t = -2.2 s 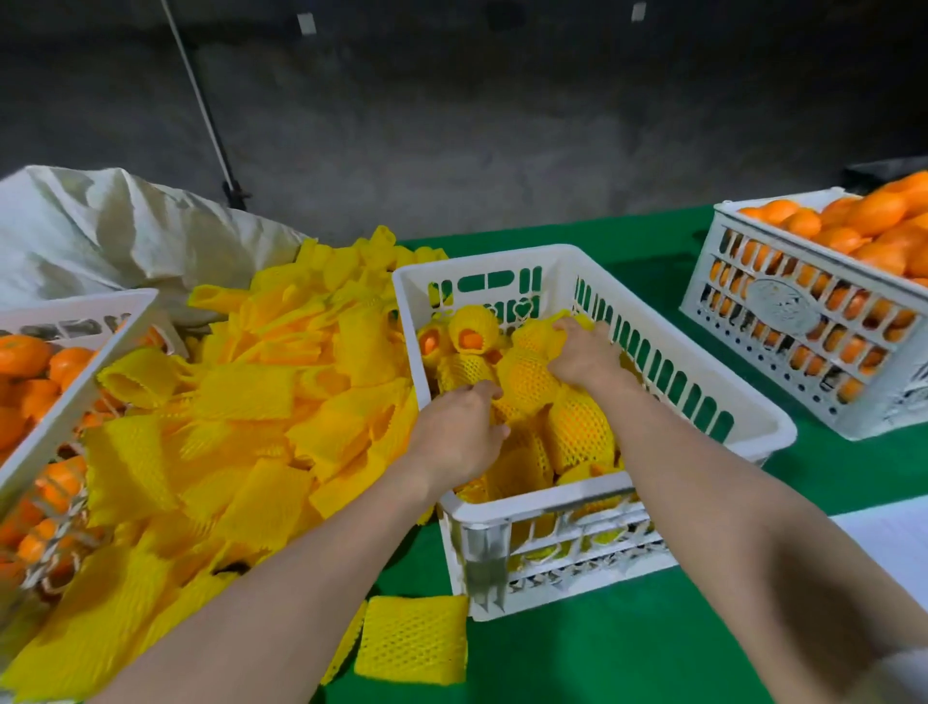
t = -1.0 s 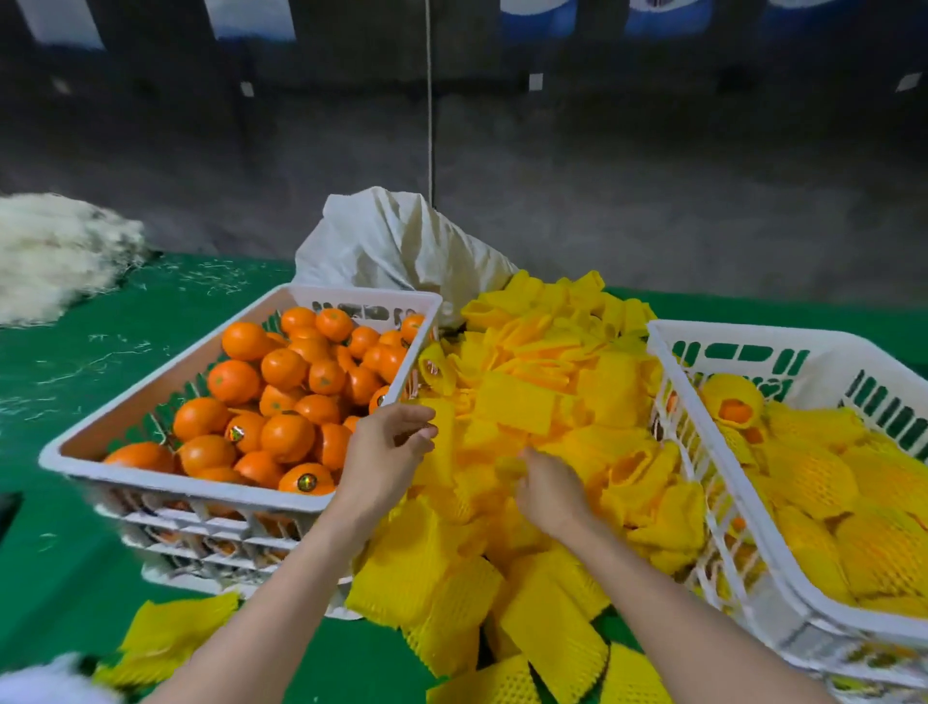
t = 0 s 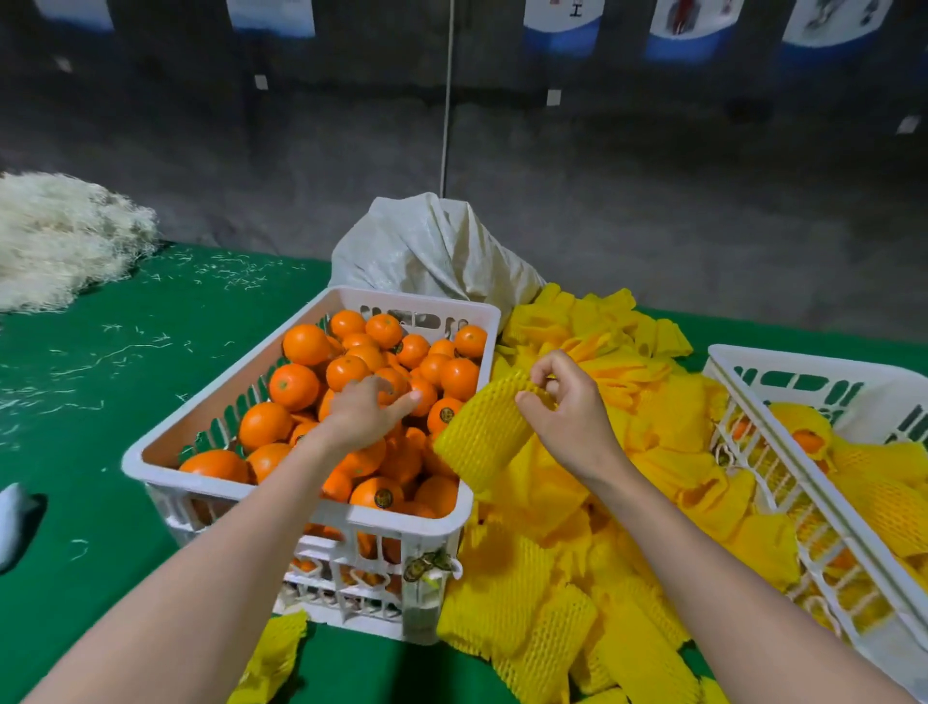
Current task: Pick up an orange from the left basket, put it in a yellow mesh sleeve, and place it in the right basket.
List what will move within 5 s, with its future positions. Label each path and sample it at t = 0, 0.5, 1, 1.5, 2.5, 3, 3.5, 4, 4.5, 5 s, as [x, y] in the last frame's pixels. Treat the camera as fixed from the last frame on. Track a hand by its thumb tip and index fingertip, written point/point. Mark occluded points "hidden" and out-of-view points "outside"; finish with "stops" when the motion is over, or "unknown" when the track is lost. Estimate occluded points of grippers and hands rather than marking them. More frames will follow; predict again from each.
orange: [362, 447] [410, 392] [554, 415] [636, 443] [679, 454] [711, 482] [724, 480] [722, 480] [711, 475] [727, 492]
yellow mesh sleeve: [489, 430] [528, 458] [643, 505] [680, 587] [701, 533] [741, 506] [755, 504] [765, 528] [737, 514] [743, 510]
left hand: [422, 397]/[394, 395] [438, 415]/[423, 362] [566, 395]/[570, 382] [663, 424]/[653, 426] [660, 412]/[660, 408] [715, 438]/[729, 446] [699, 424]/[741, 455] [813, 484]/[696, 431] [766, 465]/[717, 451] [723, 441]/[741, 467]
right hand: [514, 391]/[529, 389] [542, 409]/[559, 400] [641, 445]/[622, 426] [665, 507]/[662, 493] [719, 484]/[713, 493] [735, 426]/[744, 437] [748, 418]/[751, 430] [741, 441]/[757, 470] [717, 439]/[722, 436] [734, 426]/[721, 455]

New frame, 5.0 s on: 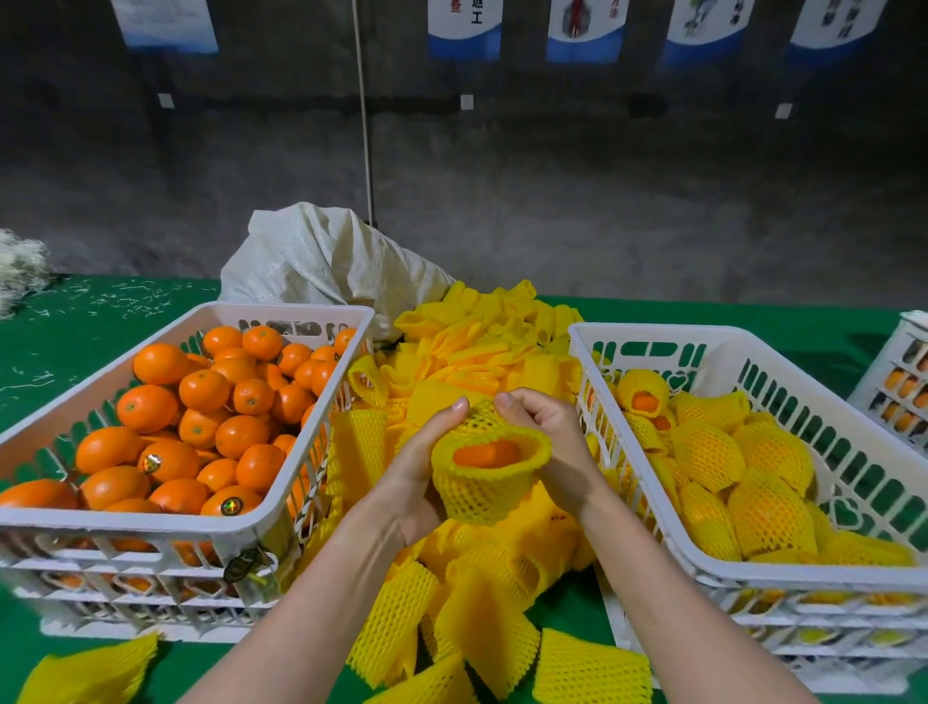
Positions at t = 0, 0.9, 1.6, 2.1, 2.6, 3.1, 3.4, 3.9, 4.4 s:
orange: [486, 451] [487, 459] [494, 458] [499, 468] [554, 436] [693, 418] [667, 423] [657, 425] [657, 425]
yellow mesh sleeve: [487, 464] [487, 460] [491, 464] [498, 471] [553, 436] [690, 415] [665, 422] [657, 427] [657, 427]
left hand: [472, 406]/[506, 428] [442, 384]/[456, 425] [477, 404]/[518, 435] [504, 409]/[524, 431] [502, 385]/[522, 382] [633, 449]/[656, 440] [632, 450]/[651, 440] [473, 436]/[487, 419] [397, 470]/[400, 446]
right hand: [495, 392]/[487, 419] [505, 412]/[471, 414] [531, 393]/[523, 442] [532, 408]/[512, 424] [533, 424]/[561, 370] [665, 436]/[703, 387] [643, 439]/[659, 389] [534, 493]/[519, 474] [490, 460]/[488, 456]

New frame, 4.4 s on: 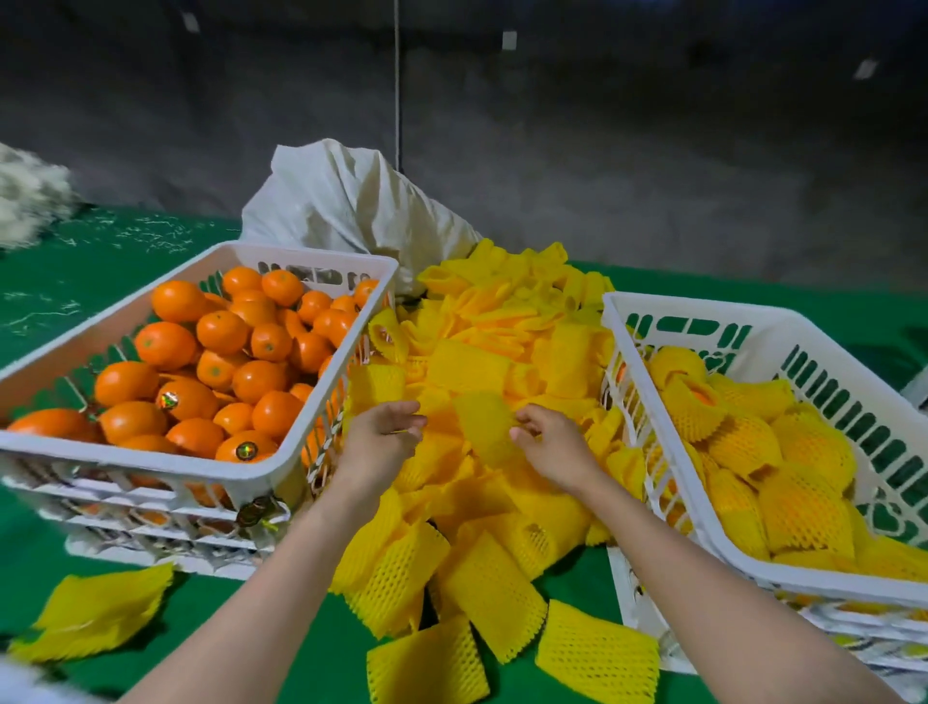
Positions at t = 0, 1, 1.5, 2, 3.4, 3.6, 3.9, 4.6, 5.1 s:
orange: [245, 450] [245, 450] [281, 397] [322, 336] hidden [499, 420] [502, 423] [525, 423] [516, 424]
yellow mesh sleeve: [489, 427] [291, 388] [305, 390] [364, 405] [471, 465] [508, 441] [514, 432] [525, 425] [515, 426]
left hand: [415, 431]/[419, 407] [274, 395]/[274, 396] unknown
right hand: [511, 429]/[509, 425] [307, 349]/[317, 346] [330, 353]/[329, 329] [366, 362]/[358, 329] [501, 412]/[526, 457] [539, 370]/[548, 410] [541, 362]/[550, 412] [529, 379]/[514, 384] [543, 385]/[518, 371]

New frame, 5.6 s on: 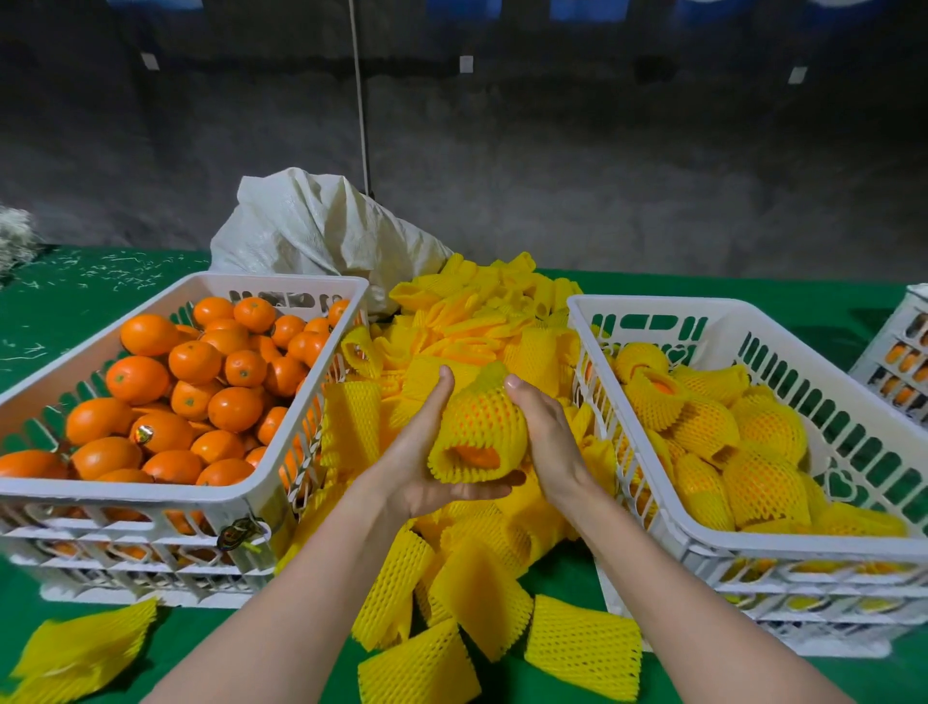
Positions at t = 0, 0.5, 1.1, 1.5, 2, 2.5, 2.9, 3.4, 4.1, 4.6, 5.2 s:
orange: [480, 433] [482, 444] [519, 392] [747, 353] [701, 361] [697, 366] stops
yellow mesh sleeve: [478, 431] [481, 444] [516, 388] [743, 348] [698, 356] [696, 362] stops
orange: [194, 361] [194, 361] [194, 361] [194, 361] [194, 361] [194, 361] [194, 361] [194, 361] [194, 361] [197, 359] [277, 328]
yellow mesh sleeve: hidden hidden hidden hidden hidden hidden hidden [490, 456] [349, 417] [329, 394] [310, 391]
left hand: [461, 375]/[503, 407] [495, 394]/[520, 413] [441, 354]/[514, 365] [685, 396]/[701, 413] [698, 412]/[693, 408] [630, 376]/[652, 373] [441, 394]/[454, 387] [467, 479]/[449, 434] [358, 383]/[356, 404] [203, 379]/[196, 335] [281, 339]/[292, 303]
right hand: [495, 380]/[478, 395] [501, 379]/[502, 392] [481, 414]/[507, 361] [702, 357]/[735, 324] [666, 370]/[695, 338] [655, 330]/[664, 307] [497, 463]/[484, 436] [507, 437]/[495, 434] [359, 382]/[368, 373] [333, 361]/[320, 343] [339, 355]/[326, 350]

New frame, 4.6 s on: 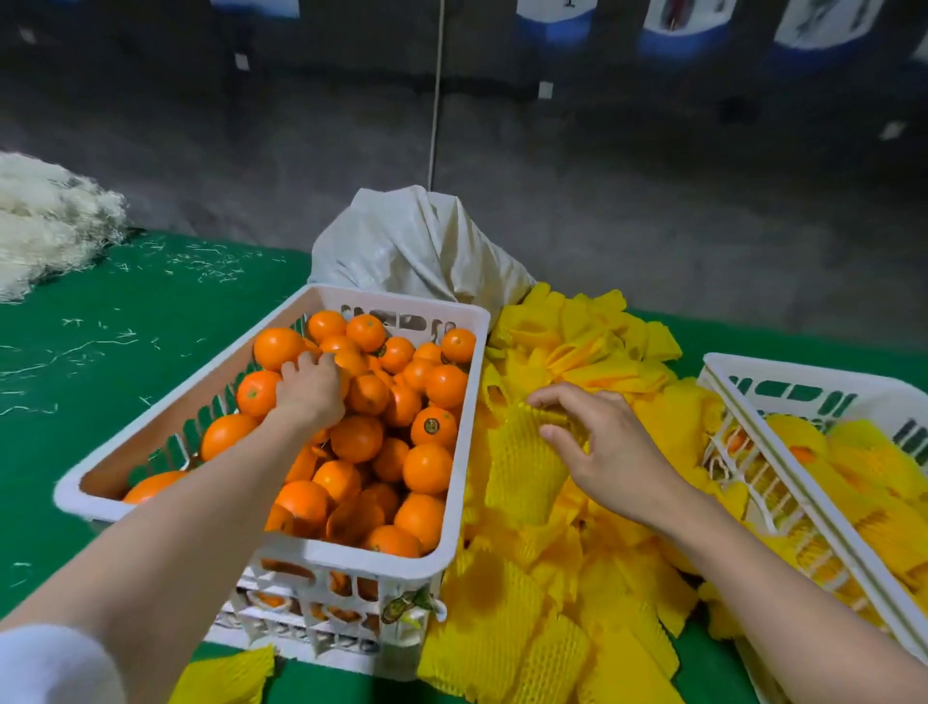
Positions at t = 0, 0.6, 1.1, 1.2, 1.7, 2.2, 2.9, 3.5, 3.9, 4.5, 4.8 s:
orange: [326, 380] [463, 374] [572, 442] [582, 441] [632, 474] [660, 493] [662, 506] [662, 498] [666, 501] [670, 521] [679, 527]
yellow mesh sleeve: [528, 462] [530, 463] [666, 560] [660, 564] [680, 594] [675, 548] [681, 530] [666, 501] [677, 516] [672, 525] [680, 525]
left hand: [331, 403]/[326, 354] [476, 390]/[471, 345] [585, 432]/[585, 394] [595, 430]/[586, 408] [647, 465]/[643, 433] [657, 480]/[650, 459] [642, 449]/[693, 471] [613, 429]/[626, 440] [640, 438]/[646, 451] [620, 430]/[626, 482] [631, 424]/[623, 483]
right hand: [534, 423]/[520, 401] [564, 426]/[551, 418] [626, 495]/[598, 487] [605, 495]/[592, 486] [656, 498]/[633, 499] [698, 482]/[698, 496] [686, 446]/[707, 502] [691, 454]/[696, 517] [707, 422]/[658, 447] [674, 466]/[632, 468] [665, 479]/[645, 481]

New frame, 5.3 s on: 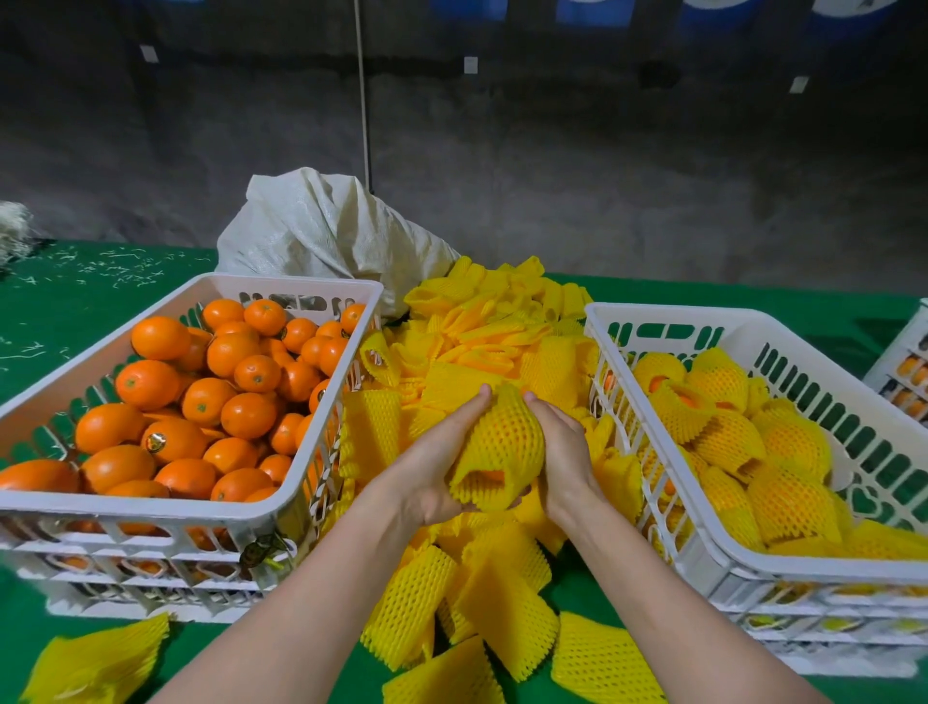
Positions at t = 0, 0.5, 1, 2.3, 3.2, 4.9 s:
orange: [500, 447] [507, 446] [528, 439] [714, 451] [724, 455] [724, 455]
yellow mesh sleeve: [497, 449] [506, 446] [527, 436] [711, 449] [724, 457] [724, 457]
orange: [257, 373] [257, 373] [257, 373] [257, 373] [257, 373] [307, 366]
yellow mesh sleeve: hidden hidden hidden hidden [386, 518] [337, 424]
left hand: [498, 386]/[523, 431] [513, 394]/[540, 415] [520, 390]/[515, 389] [690, 432]/[697, 425] [350, 387]/[365, 378] [319, 372]/[303, 345]
right hand: [521, 392]/[502, 397] [529, 373]/[534, 422] [507, 463]/[530, 408] [710, 475]/[690, 416] [358, 528]/[383, 498] [341, 386]/[359, 394]

